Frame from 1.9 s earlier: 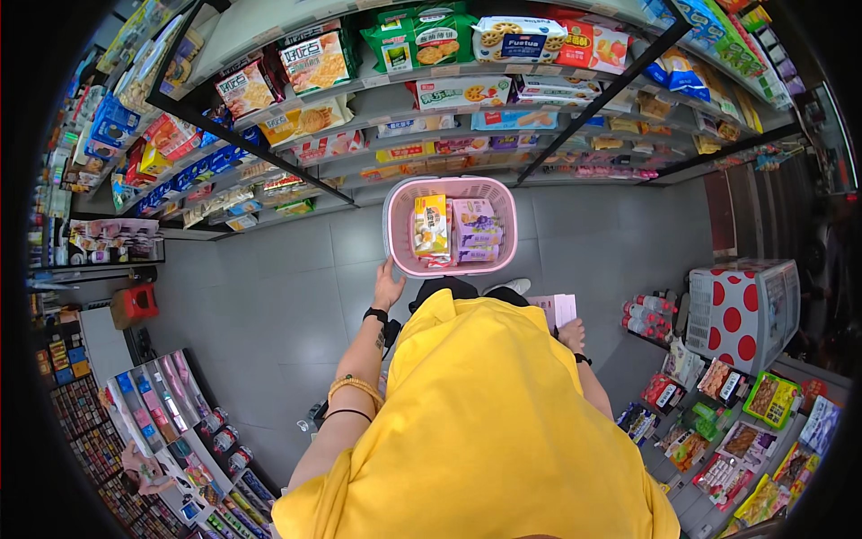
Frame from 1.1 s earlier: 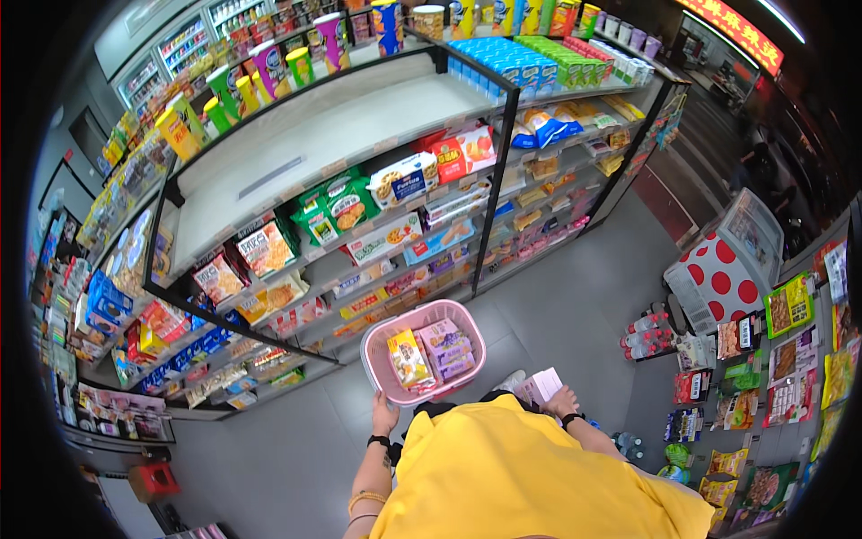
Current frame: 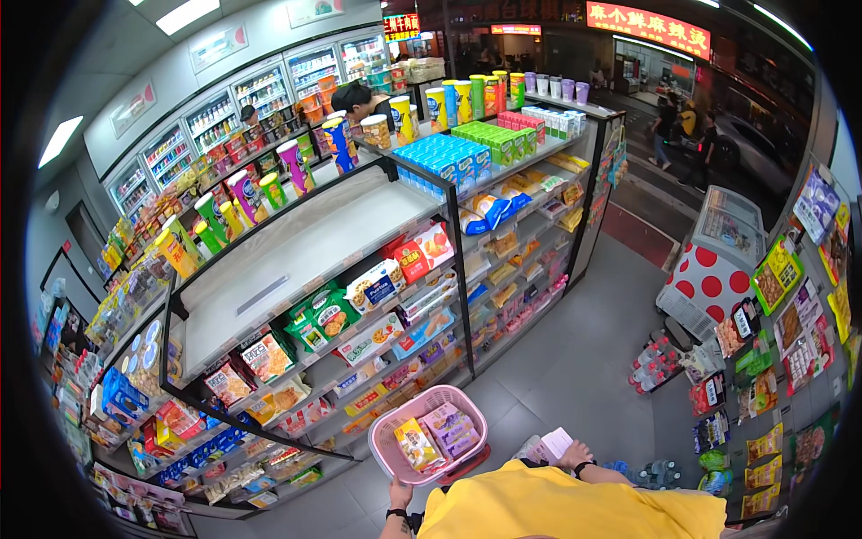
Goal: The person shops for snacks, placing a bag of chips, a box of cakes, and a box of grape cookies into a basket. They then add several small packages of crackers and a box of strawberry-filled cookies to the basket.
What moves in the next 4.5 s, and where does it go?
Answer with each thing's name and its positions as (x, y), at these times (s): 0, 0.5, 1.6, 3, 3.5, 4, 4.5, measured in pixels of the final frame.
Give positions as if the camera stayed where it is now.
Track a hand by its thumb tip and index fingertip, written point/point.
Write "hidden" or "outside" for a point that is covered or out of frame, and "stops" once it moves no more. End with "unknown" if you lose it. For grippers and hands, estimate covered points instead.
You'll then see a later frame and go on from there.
purple grape cookie box: (552, 445) (555, 441) (549, 438) (547, 440) (509, 446) (363, 440) (351, 462)
left hand: (414, 484)/(395, 474) (412, 485)/(394, 475) (411, 485)/(395, 476) (413, 487)/(396, 478) (415, 504)/(405, 500) outside outside
right hand: (551, 468)/(577, 445) (551, 467)/(577, 443) (550, 468)/(576, 443) (551, 471)/(576, 446) (561, 457)/(579, 431) (486, 416)/(492, 397) (450, 416)/(450, 420)

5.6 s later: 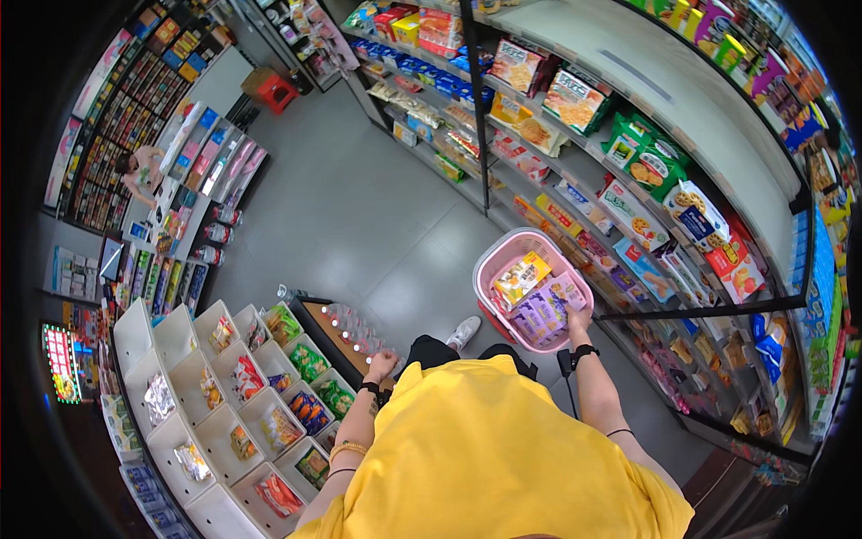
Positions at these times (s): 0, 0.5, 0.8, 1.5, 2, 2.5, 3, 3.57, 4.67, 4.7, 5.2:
purple grape cookie box: (562, 296) (562, 292) (544, 304) (551, 297) (544, 308) (565, 297) stops
left hand: (397, 356)/(395, 360) (394, 372)/(392, 376) (404, 370)/(403, 373) (419, 389)/(417, 392) (377, 300)/(377, 298) (205, 402)/(169, 366) (191, 400)/(137, 383) (171, 339)/(122, 320) (222, 267)/(178, 199) (223, 266)/(179, 199) (212, 254)/(175, 195)
right hand: (567, 305)/(582, 303) (537, 320)/(546, 281) (546, 325)/(551, 282) (544, 304)/(542, 277) (549, 325)/(557, 309) (558, 397)/(570, 393) (527, 421)/(539, 423) (515, 423)/(525, 427) (509, 425)/(516, 429) (510, 424)/(517, 429) (521, 419)/(529, 423)

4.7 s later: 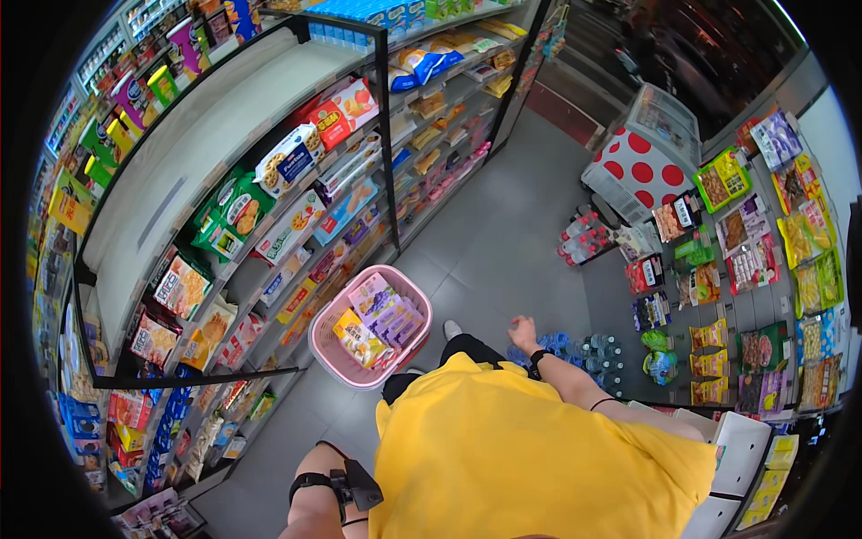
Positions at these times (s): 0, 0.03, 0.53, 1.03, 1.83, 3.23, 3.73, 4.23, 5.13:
red and white cracker pack: (154, 340) (154, 340) (154, 340) (154, 340) (154, 340) (161, 334) (167, 351) (313, 404) (350, 356)
right hand: (510, 331)/(514, 323) (509, 331)/(513, 323) (502, 321)/(505, 312) (500, 321)/(502, 312) (497, 307)/(498, 299) (471, 360)/(478, 350) (446, 353)/(450, 341) (347, 418)/(317, 369) (356, 359)/(352, 342)

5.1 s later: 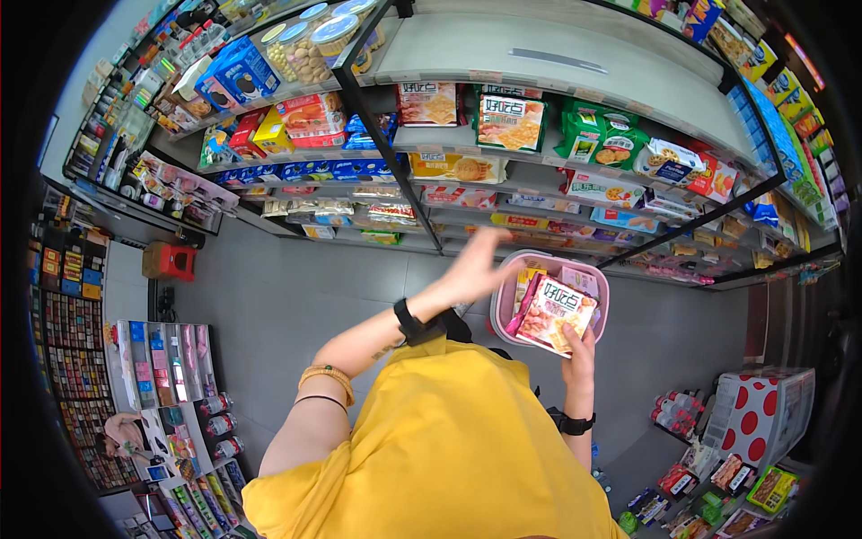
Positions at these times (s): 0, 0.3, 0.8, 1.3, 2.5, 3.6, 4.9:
red and white cracker pack: (554, 315) (559, 304) (560, 300) (554, 301) (542, 301) (547, 303) (528, 288)
red and white cracker pack: (428, 104) (428, 104) (428, 107) (431, 107) (420, 141) (464, 255) (490, 261)
left hand: (516, 265)/(503, 231) (432, 133)/(404, 110) (433, 106)/(399, 87) (439, 106)/(403, 85) (429, 145)/(397, 121) (467, 260)/(460, 228) (495, 257)/(498, 240)
right hand: (565, 327)/(570, 311) (572, 314)/(577, 300) (571, 317)/(581, 301) (561, 318)/(573, 303) (548, 317)/(561, 299) (550, 316)/(563, 293) (554, 292)/(553, 277)

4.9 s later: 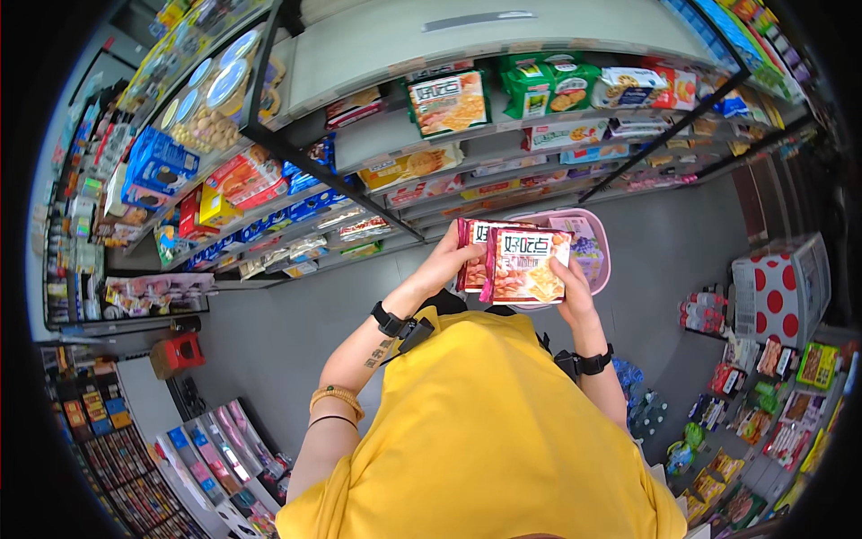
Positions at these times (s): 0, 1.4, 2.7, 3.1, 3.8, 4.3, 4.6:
red and white cracker pack: (527, 265) (576, 286) (577, 288) (573, 286) (556, 283) (557, 298) (579, 326)
red and white cracker pack: (480, 253) (550, 275) (552, 276) (547, 274) (520, 269) (515, 275) (546, 303)
red and white cracker pack: (354, 109) (360, 104) (354, 98) (369, 111) (404, 209) (504, 262) (537, 283)
left hand: (483, 247)/(480, 227) (358, 103)/(326, 106) (332, 87)/(323, 86) (353, 110)/(354, 104) (401, 230)/(383, 206) (493, 279)/(502, 250) (522, 295)/(535, 278)
right hand: (554, 261)/(547, 244) (589, 287)/(581, 274) (589, 292)/(585, 278) (587, 288)/(580, 274) (569, 279)/(560, 252) (571, 294)/(555, 260) (589, 327)/(576, 295)

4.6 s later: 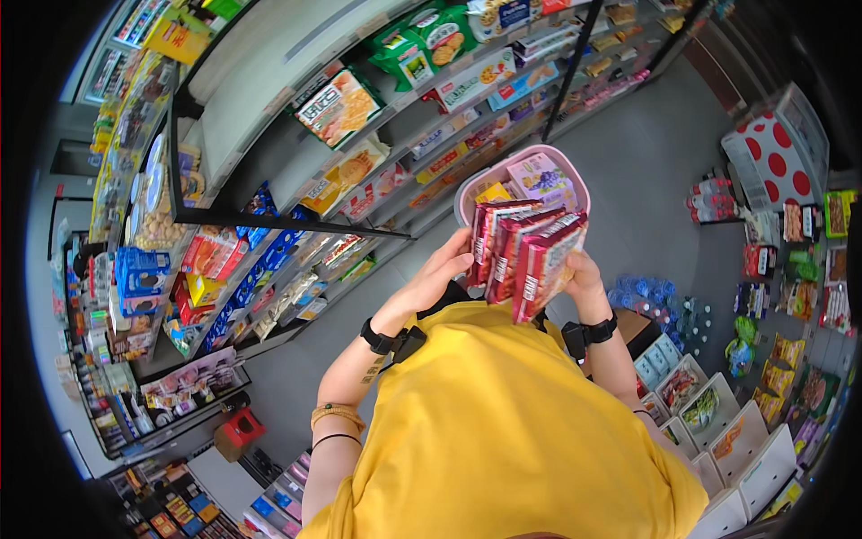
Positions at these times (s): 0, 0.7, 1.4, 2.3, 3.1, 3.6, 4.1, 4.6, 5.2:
red and white cracker pack: (550, 264) (578, 257) (498, 203) stops
red and white cracker pack: (512, 253) (554, 249) (488, 220) (502, 222) (506, 215) stops
red and white cracker pack: (488, 237) (538, 243) (481, 227) hidden (510, 220) stops
left hand: (472, 255)/(485, 233) (378, 311)/(373, 301) (383, 350)/(379, 348) (386, 355)/(382, 354) (405, 325)/(404, 315) (413, 327)/(409, 325) (403, 317)/(401, 317) (392, 336)/(393, 339) (396, 323)/(397, 323)
right hand: (569, 261)/(545, 233) (589, 260)/(577, 253) (506, 207)/(496, 207) (497, 202)/(511, 217) (564, 291)/(564, 292) (578, 304)/(578, 303) (555, 306)/(556, 305) (554, 318)/(555, 316) (562, 331)/(563, 329)

